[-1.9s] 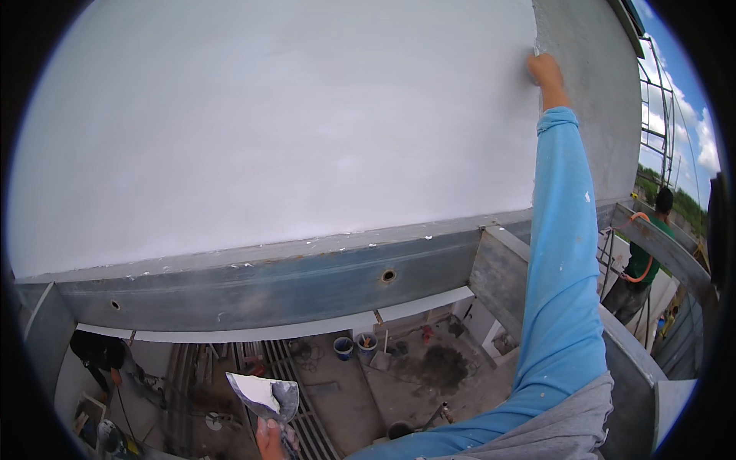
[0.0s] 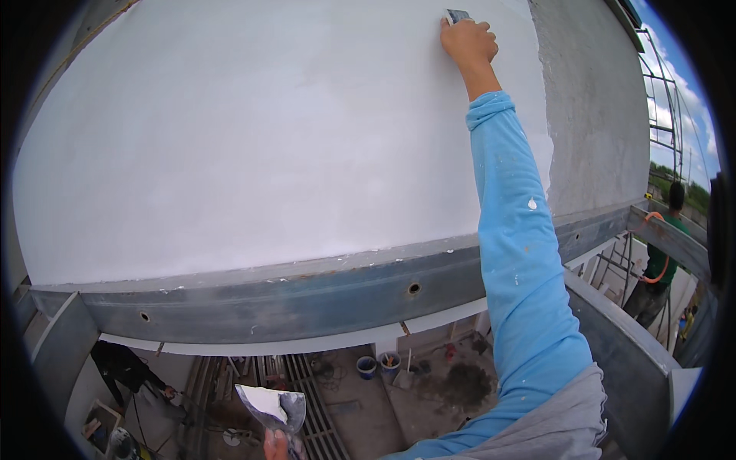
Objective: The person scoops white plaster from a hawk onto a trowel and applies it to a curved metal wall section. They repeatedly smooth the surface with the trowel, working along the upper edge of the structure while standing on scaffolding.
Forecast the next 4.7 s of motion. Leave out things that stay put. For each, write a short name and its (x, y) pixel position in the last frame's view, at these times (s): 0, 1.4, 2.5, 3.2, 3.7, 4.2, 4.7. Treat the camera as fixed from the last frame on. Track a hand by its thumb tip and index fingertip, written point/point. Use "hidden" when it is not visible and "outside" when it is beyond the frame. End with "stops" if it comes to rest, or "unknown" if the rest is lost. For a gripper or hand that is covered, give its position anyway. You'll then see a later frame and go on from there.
wide putty knife with handle: (274, 411) (293, 398) (272, 407) (277, 398) (261, 403) (276, 395) (219, 339)
flat rectangular metal scraper: (459, 20) (517, 11) hidden (325, 32) (554, 80) (458, 44) (312, 206)
left hand: (281, 434)/(285, 433) (303, 424)/(298, 416) (280, 427)/(281, 430) (276, 420)/(281, 425) (264, 423)/(267, 429) (273, 416)/(279, 406) (230, 371)/(236, 365)
right hand: (446, 23)/(472, 28) (515, 13)/(522, 16) (545, 57)/(551, 59) (320, 43)/(341, 26) (550, 82)/(559, 86) (444, 49)/(471, 50) (313, 224)/(314, 226)

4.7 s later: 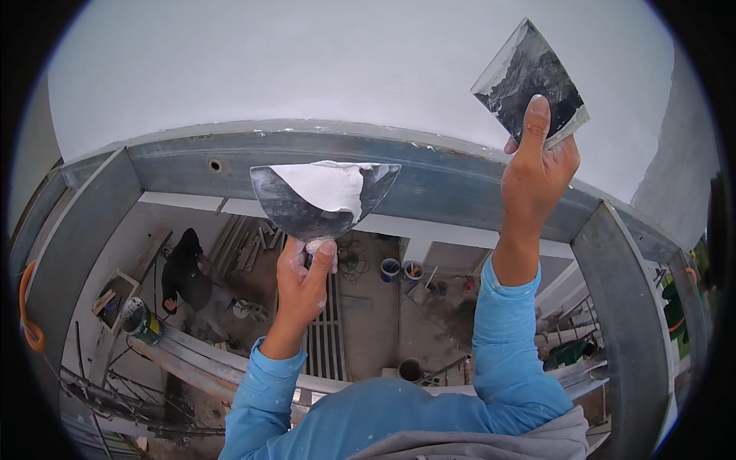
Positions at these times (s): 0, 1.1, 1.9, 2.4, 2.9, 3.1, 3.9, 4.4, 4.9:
wide putty knife with handle: (322, 199) (270, 225) (443, 155) (415, 168) (407, 176) (415, 174) (452, 171) (437, 167) (423, 173)
flat rectangular metal scraper: (530, 86) (447, 148) hidden hidden hidden hidden hidden hidden hidden
left hand: (329, 241)/(331, 234) (276, 254)/(267, 234) (397, 167)/(406, 135) (396, 173)/(389, 148) (383, 172)/(378, 153) (392, 172)/(388, 154) (416, 174)/(414, 144) (407, 170)/(407, 143) (400, 168)/(399, 144)
right hand: (531, 103)/(516, 105) (474, 159)/(461, 141) unknown

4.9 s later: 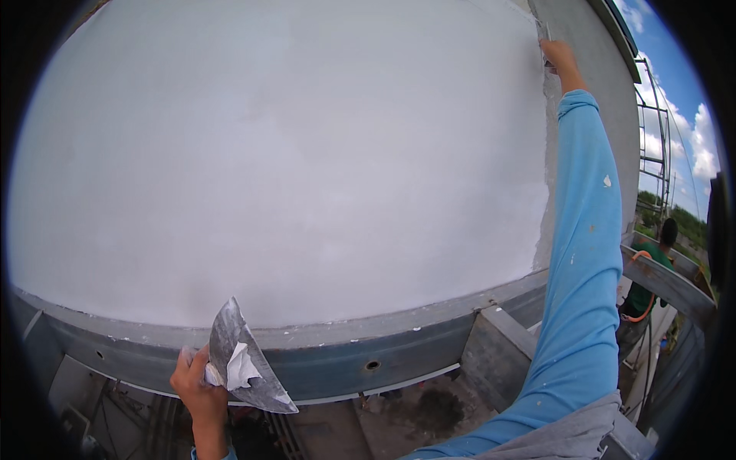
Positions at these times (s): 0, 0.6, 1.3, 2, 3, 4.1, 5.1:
wide putty knife with handle: (243, 363) (263, 358) (254, 357) (249, 359) (247, 359) (240, 365) (244, 365)
flat rectangular metal scraper: (546, 46) (540, 28) (527, 1) hidden (518, 42) (549, 44) (547, 40)
right hand: (540, 39)/(545, 48) outside (523, 3)/(531, 6) outside/(454, 1) (516, 47)/(526, 49) (545, 48)/(555, 58) (535, 42)/(549, 53)

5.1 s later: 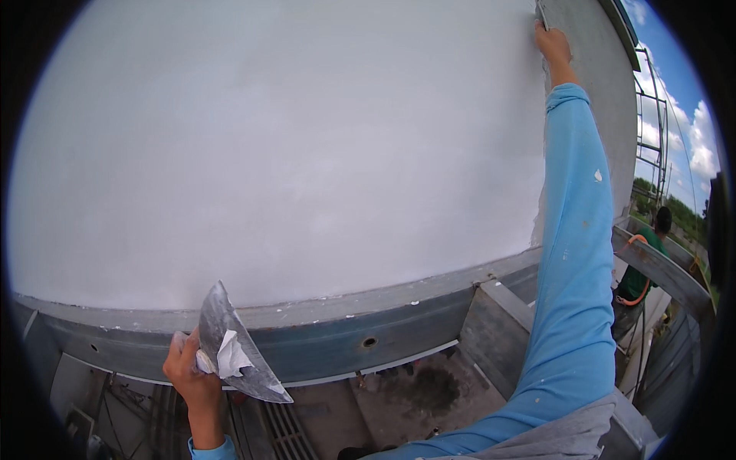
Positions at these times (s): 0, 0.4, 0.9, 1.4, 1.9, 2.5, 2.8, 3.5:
wide putty knife with handle: (233, 350) (229, 349) (231, 351) (240, 348) (242, 344) (238, 344) (244, 340) (245, 331)
flat rectangular metal scraper: (543, 18) (547, 14) (530, 16) outside outside (524, 28) outside hidden
right hand: (530, 19)/(544, 31) (544, 12)/(551, 24) (523, 17)/(534, 26) outside outside (517, 29)/(529, 38) outside outside

